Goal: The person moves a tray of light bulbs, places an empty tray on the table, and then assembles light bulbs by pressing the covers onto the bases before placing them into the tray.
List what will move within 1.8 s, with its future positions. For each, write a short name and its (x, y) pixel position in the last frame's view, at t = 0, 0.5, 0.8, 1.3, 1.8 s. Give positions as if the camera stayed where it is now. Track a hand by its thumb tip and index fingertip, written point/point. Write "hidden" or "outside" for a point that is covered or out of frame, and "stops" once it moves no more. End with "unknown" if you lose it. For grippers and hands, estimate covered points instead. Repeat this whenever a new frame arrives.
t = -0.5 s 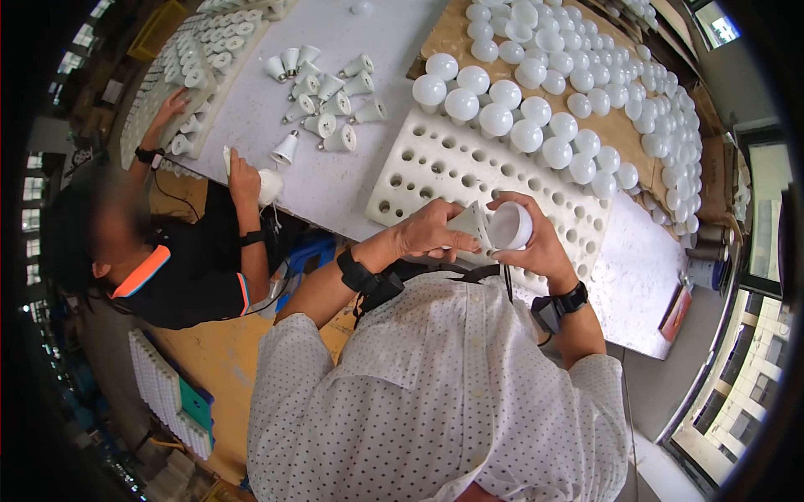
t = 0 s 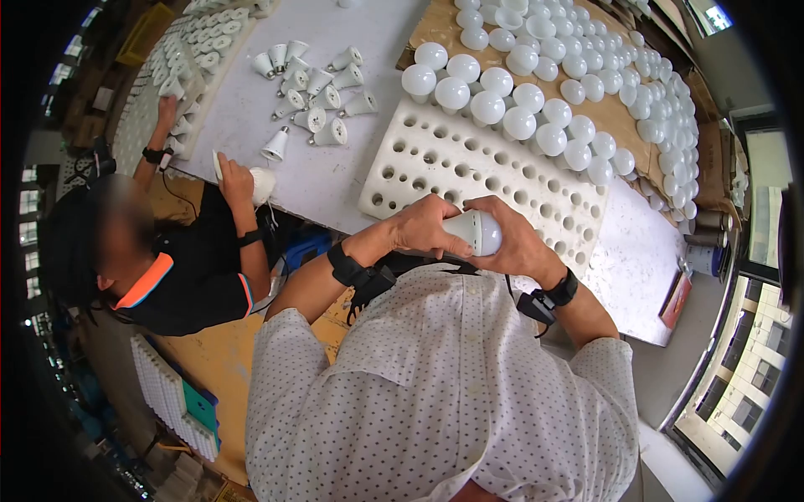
white light bulb base: (462, 230) (484, 225) (589, 197) hidden hidden
white dome bulb cover: (489, 233) (509, 233) (610, 211) (621, 173) (621, 173)
left hand: (468, 253)/(462, 240) (493, 247)/(486, 236) (457, 203)/(453, 195) (441, 186)/(431, 184) (420, 188)/(414, 192)
right hand: (469, 257)/(472, 204) (494, 249)/(498, 215) (591, 214)/(618, 194) (633, 176)/(647, 159) (664, 174)/(673, 167)

